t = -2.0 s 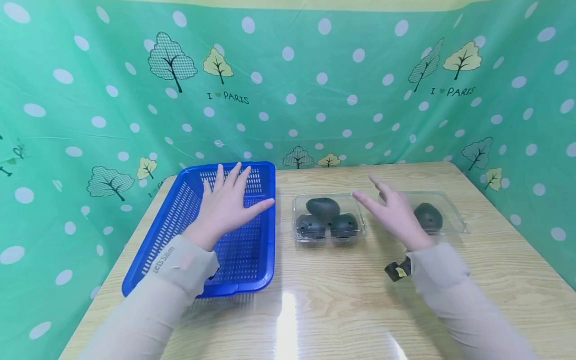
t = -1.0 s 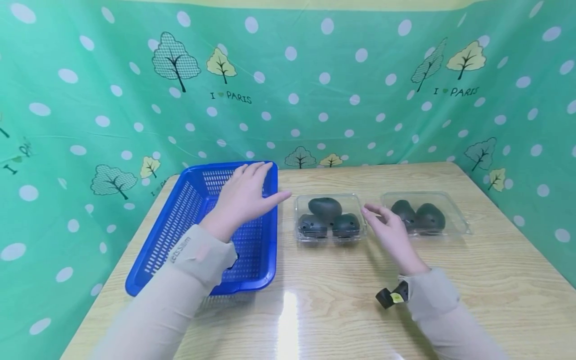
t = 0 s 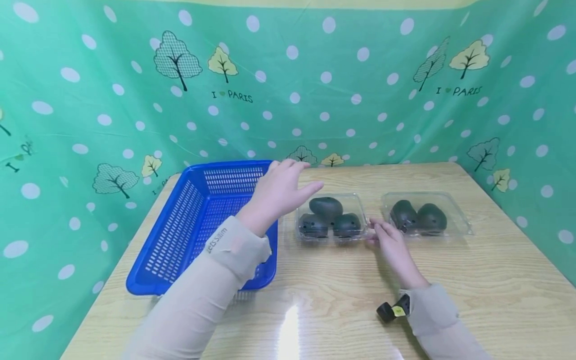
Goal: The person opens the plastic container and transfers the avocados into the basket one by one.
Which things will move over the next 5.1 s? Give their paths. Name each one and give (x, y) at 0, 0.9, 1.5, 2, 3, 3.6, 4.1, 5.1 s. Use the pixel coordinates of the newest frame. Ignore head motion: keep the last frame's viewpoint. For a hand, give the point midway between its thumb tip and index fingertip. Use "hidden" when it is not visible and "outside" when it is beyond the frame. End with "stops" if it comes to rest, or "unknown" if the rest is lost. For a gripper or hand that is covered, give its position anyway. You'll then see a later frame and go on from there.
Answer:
left hand: (313, 174) (344, 191) (347, 206) (351, 215) (357, 234) (353, 234) (352, 232) (351, 230)
right hand: (373, 224) (367, 235) stops

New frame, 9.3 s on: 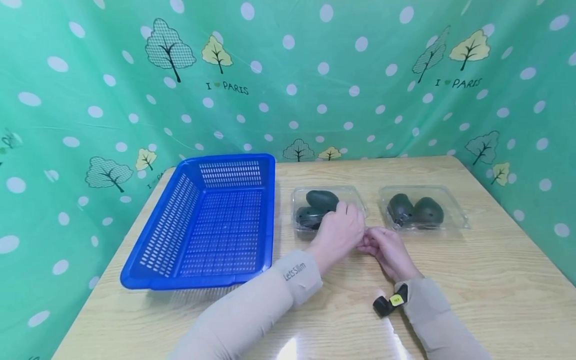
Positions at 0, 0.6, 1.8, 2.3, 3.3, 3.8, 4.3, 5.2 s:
left hand: (354, 219) (349, 219) (334, 213) (328, 199) (312, 174) (313, 169) (313, 166) (311, 160)

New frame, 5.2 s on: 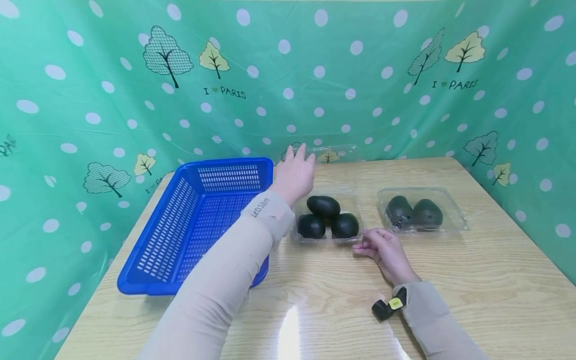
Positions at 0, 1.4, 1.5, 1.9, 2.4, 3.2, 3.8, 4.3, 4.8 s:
dark green avocado: (323, 207) (323, 207) (323, 207) (323, 207) (323, 207) (330, 205) (329, 205) (329, 203) (328, 195)
left hand: (308, 162) (321, 187) (322, 188) (327, 194) (327, 202) (323, 206) (323, 207) (324, 205) (325, 196)

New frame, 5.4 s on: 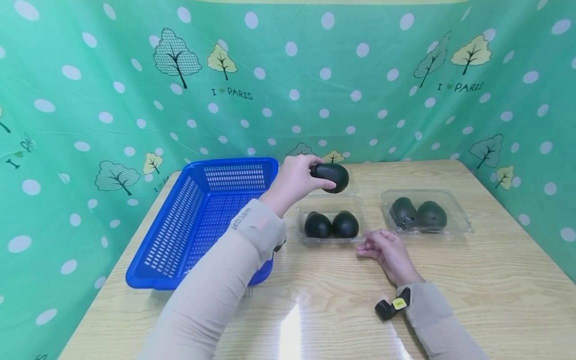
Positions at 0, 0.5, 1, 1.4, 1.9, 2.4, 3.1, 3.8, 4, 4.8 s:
dark green avocado: (330, 177) (323, 164) (291, 162) (269, 164) (254, 168) (248, 174) (245, 183) (247, 189) (247, 191) (248, 196)
left hand: (327, 172) (317, 159) (285, 158) (262, 160) (246, 165) (240, 172) (237, 181) (238, 189) (238, 190) (237, 197)

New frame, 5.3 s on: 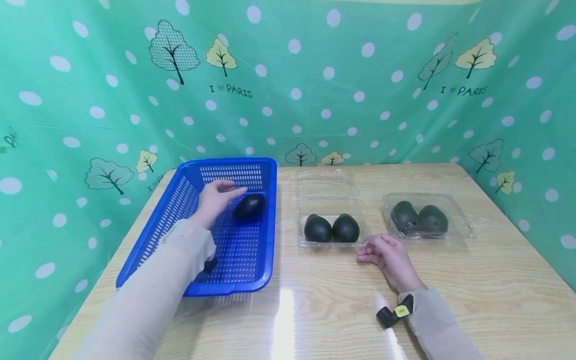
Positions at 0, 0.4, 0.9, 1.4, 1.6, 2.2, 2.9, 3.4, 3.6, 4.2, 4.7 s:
left hand: (234, 186) (247, 179) (258, 172) (276, 169) (281, 166) (302, 159) (329, 167) (341, 178) (343, 186) (347, 206) (351, 217)

